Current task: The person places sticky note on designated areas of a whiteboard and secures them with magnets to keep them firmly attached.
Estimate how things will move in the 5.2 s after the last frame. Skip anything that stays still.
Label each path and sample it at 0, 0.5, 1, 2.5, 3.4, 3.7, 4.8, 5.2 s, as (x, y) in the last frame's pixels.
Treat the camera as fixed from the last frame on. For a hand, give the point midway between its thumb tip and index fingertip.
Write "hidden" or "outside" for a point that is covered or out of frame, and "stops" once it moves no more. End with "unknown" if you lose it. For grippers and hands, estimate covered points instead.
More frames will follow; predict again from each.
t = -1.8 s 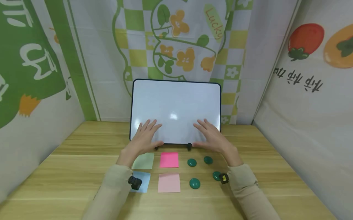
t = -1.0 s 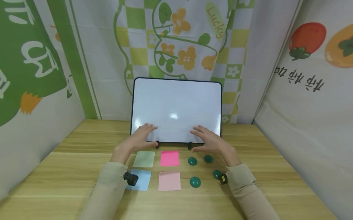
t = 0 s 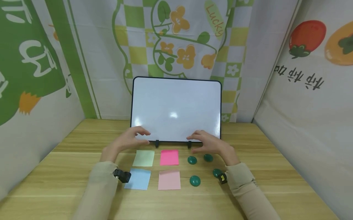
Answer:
light green sticky note: (143, 158) (143, 158) (143, 158) (144, 158) (134, 153) (137, 145) (142, 147) (144, 147)
left hand: (145, 138) (139, 144) (132, 149) (133, 151) (124, 145) (126, 138) (132, 139) (134, 139)
right hand: (185, 145) (185, 148) (184, 149) (185, 156) (185, 158) stops

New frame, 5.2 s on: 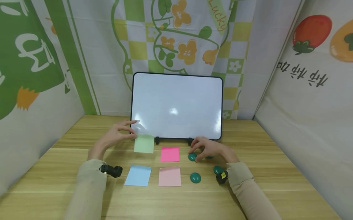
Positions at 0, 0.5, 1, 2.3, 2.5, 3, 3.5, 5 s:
light green sticky note: (144, 144) (148, 140) (147, 127) (152, 115) (151, 112) (149, 112) (149, 111) (144, 113)
round green magnet: (192, 157) (191, 154) (188, 147) (171, 121) (169, 119) (159, 114) (155, 110) (147, 107)
left hand: (134, 136) (137, 132) (135, 121) (140, 108) (140, 107) (138, 106) (138, 105) (134, 108)
right hand: (187, 156) (186, 153) (182, 147) (166, 122) (164, 120) (155, 115) (150, 110) (142, 107)

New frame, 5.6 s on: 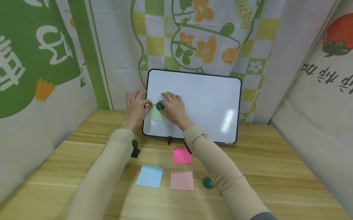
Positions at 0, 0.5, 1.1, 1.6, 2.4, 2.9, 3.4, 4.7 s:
left hand: (148, 106) (149, 105) (149, 105) (150, 105) (155, 110) (158, 115) (159, 118) (161, 130)
right hand: (156, 106) (156, 106) (160, 107) (164, 110) (174, 118) (178, 124) (181, 129) (191, 144)

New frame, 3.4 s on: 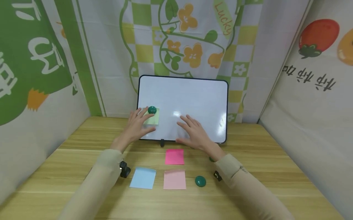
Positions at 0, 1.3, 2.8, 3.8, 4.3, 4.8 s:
left hand: (151, 121) (153, 133) (147, 150) (139, 165) (136, 169) (136, 168)
right hand: (172, 131) (182, 145) (191, 169) (197, 175) (195, 176) (195, 178)

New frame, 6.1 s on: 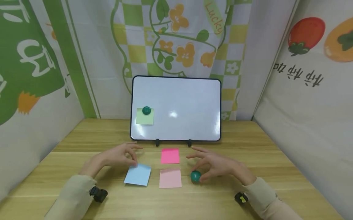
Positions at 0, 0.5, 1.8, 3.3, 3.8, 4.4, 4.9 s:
light blue sticky note: (138, 175) (143, 164) (158, 143) (164, 130) (165, 125) (164, 121) (162, 118)
round green magnet: (196, 177) (195, 174) (188, 153) (175, 127) (171, 123) (169, 116) (166, 114)
left hand: (133, 163) (137, 155) (148, 135) (154, 123) (155, 118) (155, 114) (155, 111)
right hand: (190, 175) (190, 173) (183, 152) (171, 128) (167, 123) (165, 117) (162, 115)

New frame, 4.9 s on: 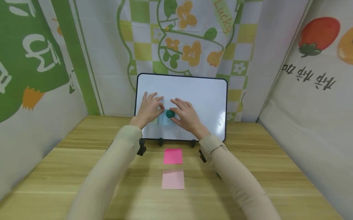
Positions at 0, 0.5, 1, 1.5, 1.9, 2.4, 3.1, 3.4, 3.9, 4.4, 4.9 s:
left hand: (159, 110) (159, 110) (159, 109) (159, 110) (158, 110) (160, 109) (158, 108) (158, 108) (161, 111) (161, 115) (163, 121)

